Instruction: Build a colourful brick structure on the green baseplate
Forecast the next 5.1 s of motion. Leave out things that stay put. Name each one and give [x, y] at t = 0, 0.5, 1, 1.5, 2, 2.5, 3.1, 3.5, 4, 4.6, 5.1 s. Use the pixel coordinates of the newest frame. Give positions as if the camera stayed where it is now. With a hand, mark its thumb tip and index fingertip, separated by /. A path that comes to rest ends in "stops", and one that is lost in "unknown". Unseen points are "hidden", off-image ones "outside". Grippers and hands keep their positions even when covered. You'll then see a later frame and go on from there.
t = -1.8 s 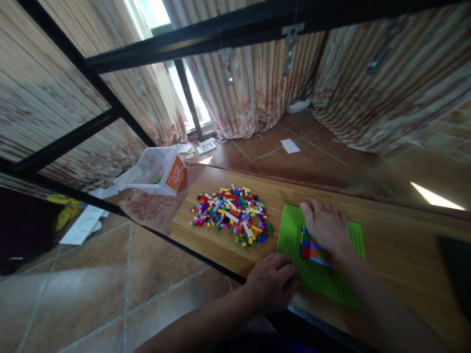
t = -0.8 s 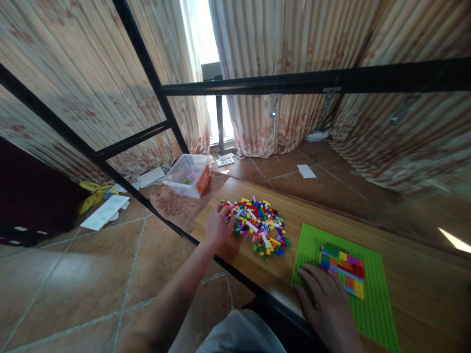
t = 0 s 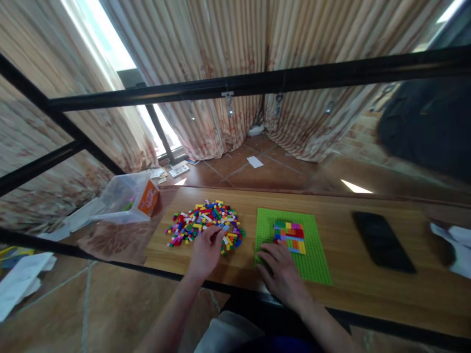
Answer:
long light blue brick: [225, 228] [289, 236] [296, 233] [297, 231] [298, 233] stops
left hand: [224, 231]/[227, 233] [285, 240]/[288, 240] [295, 238]/[294, 236] [301, 241]/[299, 236] [294, 242]/[298, 234] [272, 235]/[276, 229] [272, 234]/[276, 229] [239, 233]/[243, 230] [206, 224]/[209, 220] [204, 220]/[210, 221] [255, 232]/[257, 236]
right hand: [261, 265]/[256, 256] [308, 262]/[304, 255] [318, 248]/[313, 244] [314, 238]/[307, 235] [301, 224]/[301, 220] [297, 227]/[299, 222] [295, 230]/[297, 223] [308, 225]/[299, 225] [299, 230]/[299, 227] stops

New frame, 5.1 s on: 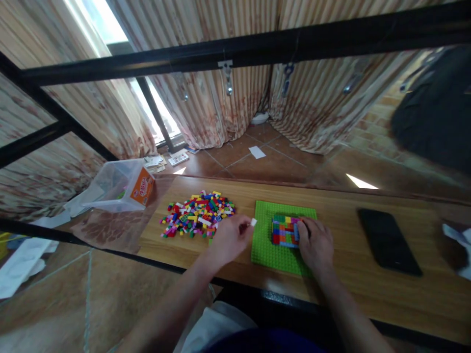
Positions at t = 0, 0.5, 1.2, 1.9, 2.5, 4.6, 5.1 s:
long white brick: [253, 223] [290, 227] [292, 227] [289, 226] stops
dark blue brick: hidden hidden hidden hidden hidden [241, 239] [288, 242]
left hand: [251, 227]/[253, 230] [292, 229]/[290, 228] [292, 230]/[295, 231] [291, 232]/[293, 228] [280, 261]/[290, 242] [280, 241]/[278, 230] [271, 249]/[278, 233]
right hand: [300, 223]/[297, 220] [300, 224]/[296, 220] [296, 224]/[296, 219] [295, 223]/[295, 220] [306, 238]/[307, 228] [246, 244]/[239, 234] [289, 247]/[284, 238]

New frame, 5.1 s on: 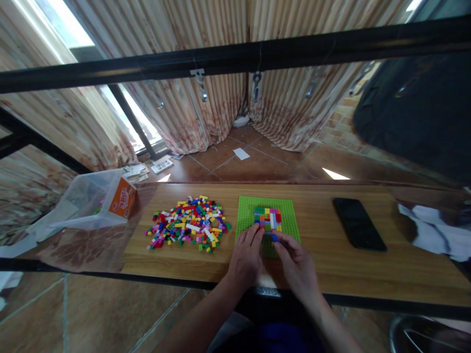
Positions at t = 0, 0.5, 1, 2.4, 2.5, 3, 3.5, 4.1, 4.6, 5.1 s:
dark blue brick: [274, 237] [284, 231] [276, 233] [222, 234] hidden hidden hidden hidden [224, 238] [224, 238]
small light blue brick: hidden hidden hidden hidden [204, 224] [244, 222] [259, 227] [279, 220] [296, 233] [258, 245]
left hand: [260, 246]/[265, 230] [261, 246]/[265, 229] [262, 248]/[265, 231] [205, 223]/[207, 220] [207, 223]/[210, 218] [243, 222]/[245, 217] [257, 227]/[258, 224] [233, 235]/[236, 226] [217, 245]/[220, 239] [189, 232]/[195, 227]
right hand: [276, 242]/[271, 234] [287, 234]/[283, 228] [277, 237]/[276, 229] [226, 239]/[225, 243] [225, 239]/[224, 242] [250, 234]/[244, 231] [263, 231]/[261, 225] [278, 224]/[280, 220] [295, 239]/[296, 234] [259, 252]/[259, 242]

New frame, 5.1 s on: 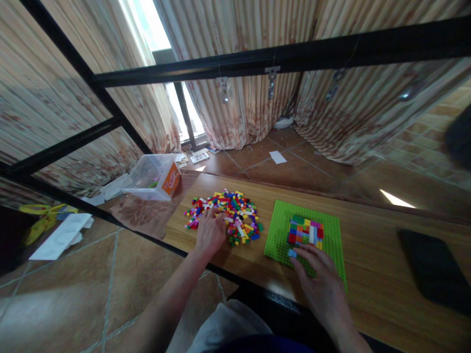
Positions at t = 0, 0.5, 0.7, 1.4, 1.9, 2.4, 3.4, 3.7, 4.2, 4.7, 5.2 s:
small light blue brick: [292, 253] [318, 257] [330, 257] [309, 228] stops
white brick: hidden hidden hidden [284, 256] [283, 256] [283, 256] [282, 256] [282, 254] [300, 230] stops
left hand: [223, 221]/[227, 218] [221, 217]/[225, 217] [231, 215]/[235, 216] [280, 255]/[279, 261] [279, 258]/[279, 261] [279, 258]/[279, 261] [279, 258]/[279, 261] [278, 254]/[280, 259] [297, 229]/[299, 232] [300, 229]/[302, 231] [301, 227]/[300, 228]
right hand: [293, 260]/[293, 251] [319, 265]/[319, 257] [330, 264]/[329, 258] [308, 229]/[308, 226] [309, 226]/[309, 220] [309, 224]/[305, 224] [306, 222]/[307, 219] [322, 223]/[320, 219] [338, 242]/[333, 239] [326, 231]/[324, 228] [308, 224]/[320, 223]

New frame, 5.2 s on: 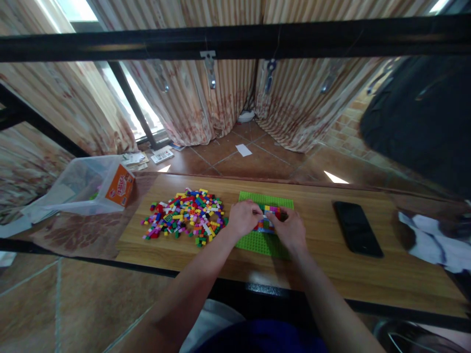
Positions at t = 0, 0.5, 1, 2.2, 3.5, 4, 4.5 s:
left hand: [262, 216]/[262, 217] [263, 214]/[262, 219] [256, 218]/[258, 211] [257, 252]/[256, 219] unknown
right hand: [269, 212]/[279, 209] [268, 211]/[278, 209] [280, 211]/[281, 208] [284, 242]/[286, 233] [279, 244]/[285, 234] stops

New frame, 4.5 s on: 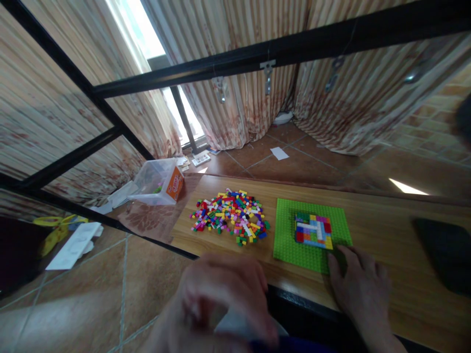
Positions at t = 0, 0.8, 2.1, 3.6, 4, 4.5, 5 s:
small pink brick: hidden hidden [201, 210] [306, 229] [299, 226] stops
left hand: [249, 299]/[254, 293] [207, 220]/[209, 213] [206, 213]/[207, 210] [300, 233]/[303, 234] [296, 227]/[297, 224] [301, 224]/[296, 220] [301, 224]/[296, 223]

